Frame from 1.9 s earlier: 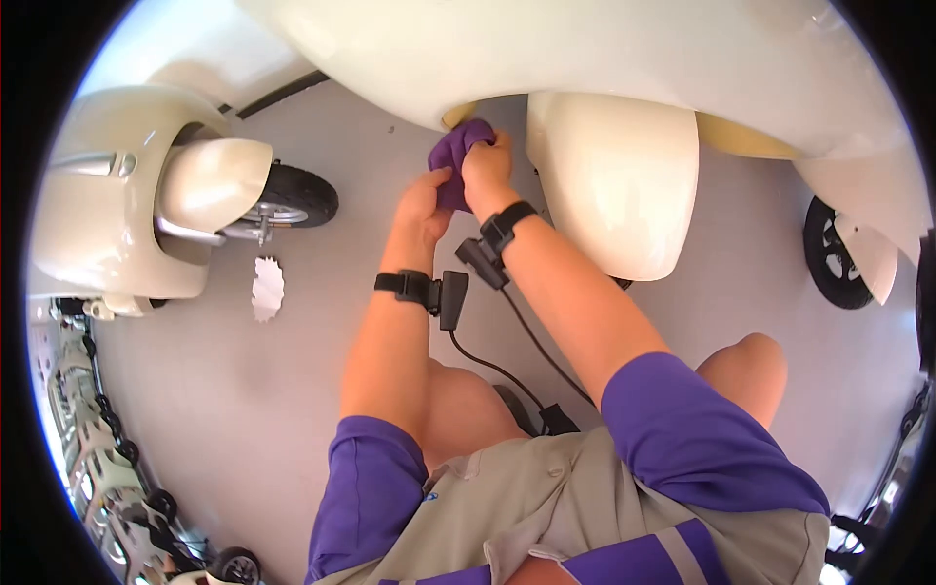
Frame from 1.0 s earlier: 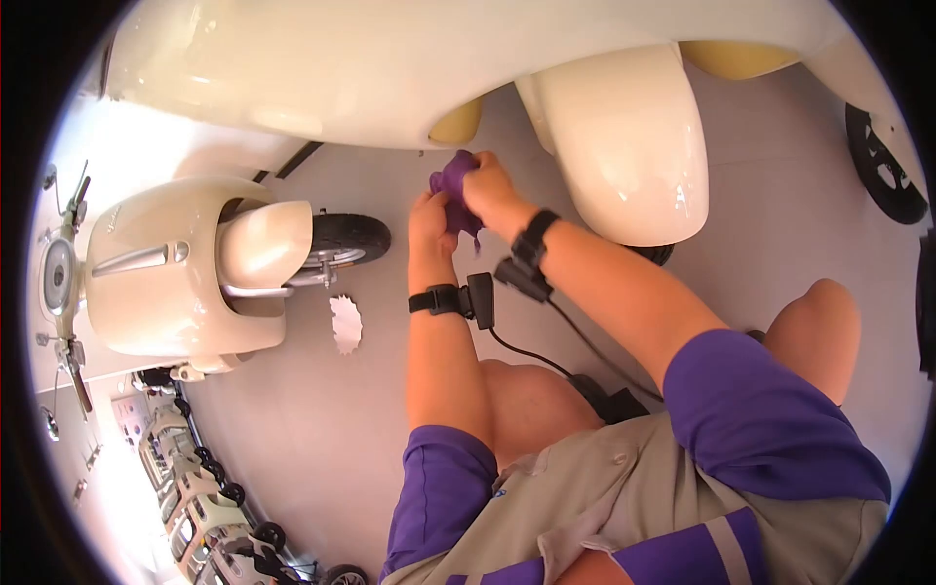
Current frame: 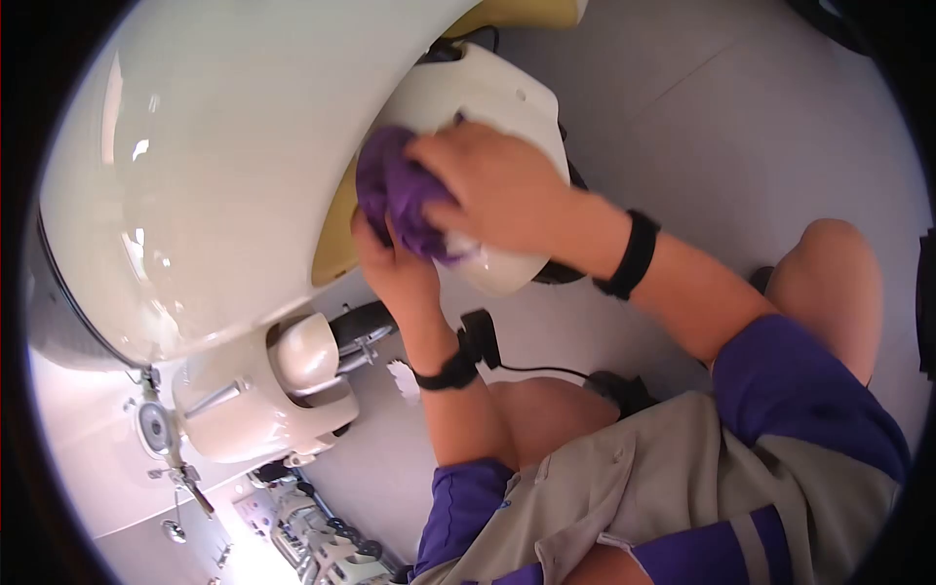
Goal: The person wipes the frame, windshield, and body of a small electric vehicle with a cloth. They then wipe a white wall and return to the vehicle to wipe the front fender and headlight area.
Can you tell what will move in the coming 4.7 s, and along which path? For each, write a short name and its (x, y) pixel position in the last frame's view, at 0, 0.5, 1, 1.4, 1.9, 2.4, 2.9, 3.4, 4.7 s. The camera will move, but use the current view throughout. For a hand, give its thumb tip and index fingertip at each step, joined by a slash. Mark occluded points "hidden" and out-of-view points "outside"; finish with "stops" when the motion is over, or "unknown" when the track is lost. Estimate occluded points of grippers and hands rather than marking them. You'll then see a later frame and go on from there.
purple cleaning cloth: (402, 190) (523, 164) (499, 131) (448, 175) (422, 249) (441, 240) (451, 289) (420, 255) (447, 235)
left hand: (406, 212)/(379, 194) (532, 225)/(511, 171) (517, 172)/(488, 132) (481, 246)/(473, 213) (441, 270)/(432, 249) (460, 305)/(442, 280) (446, 282)/(436, 265) (419, 272)/(393, 250) (414, 251)/(410, 242)
right hand: (440, 190)/(424, 147) (534, 128)/(502, 104) (499, 109)/(482, 72) (471, 170)/(441, 132) (450, 264)/(414, 233) (436, 222)/(400, 188) (457, 293)/(426, 289) (453, 248)/(426, 241) (497, 223)/(476, 220)

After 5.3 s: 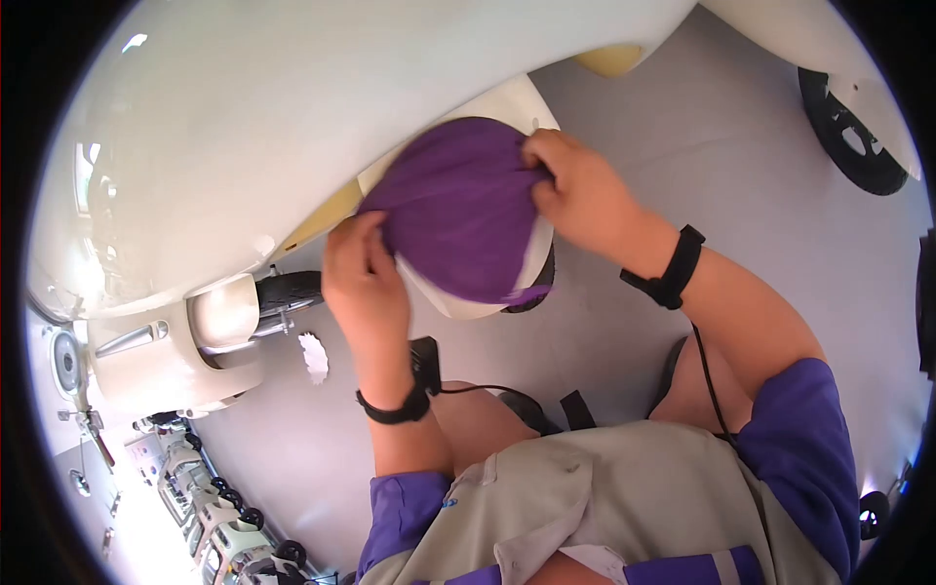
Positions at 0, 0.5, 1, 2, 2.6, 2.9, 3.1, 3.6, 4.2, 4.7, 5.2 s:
purple cleaning cloth: (462, 208) (526, 194) (531, 168) (415, 254) (399, 250) (375, 229) (379, 248) (378, 211) (369, 230) (453, 249) (435, 212)
left hand: (382, 246)/(385, 220) (516, 258)/(500, 249) (557, 257)/(547, 222) (394, 289)/(390, 274) (410, 249)/(404, 235) (391, 248)/(374, 219) (398, 262)/(396, 240) (402, 222)/(398, 205) (395, 262)/(365, 235) (472, 309)/(443, 275) (455, 270)/(422, 229)
right hand: (547, 184)/(530, 164) (549, 145)/(543, 139) (525, 146)/(527, 116) (420, 221)/(392, 201) (396, 285)/(363, 272) (387, 257)/(351, 234) (401, 288)/(366, 264) (388, 258)/(365, 241) (413, 259)/(357, 226) (506, 299)/(476, 263) (493, 277)/(469, 209)

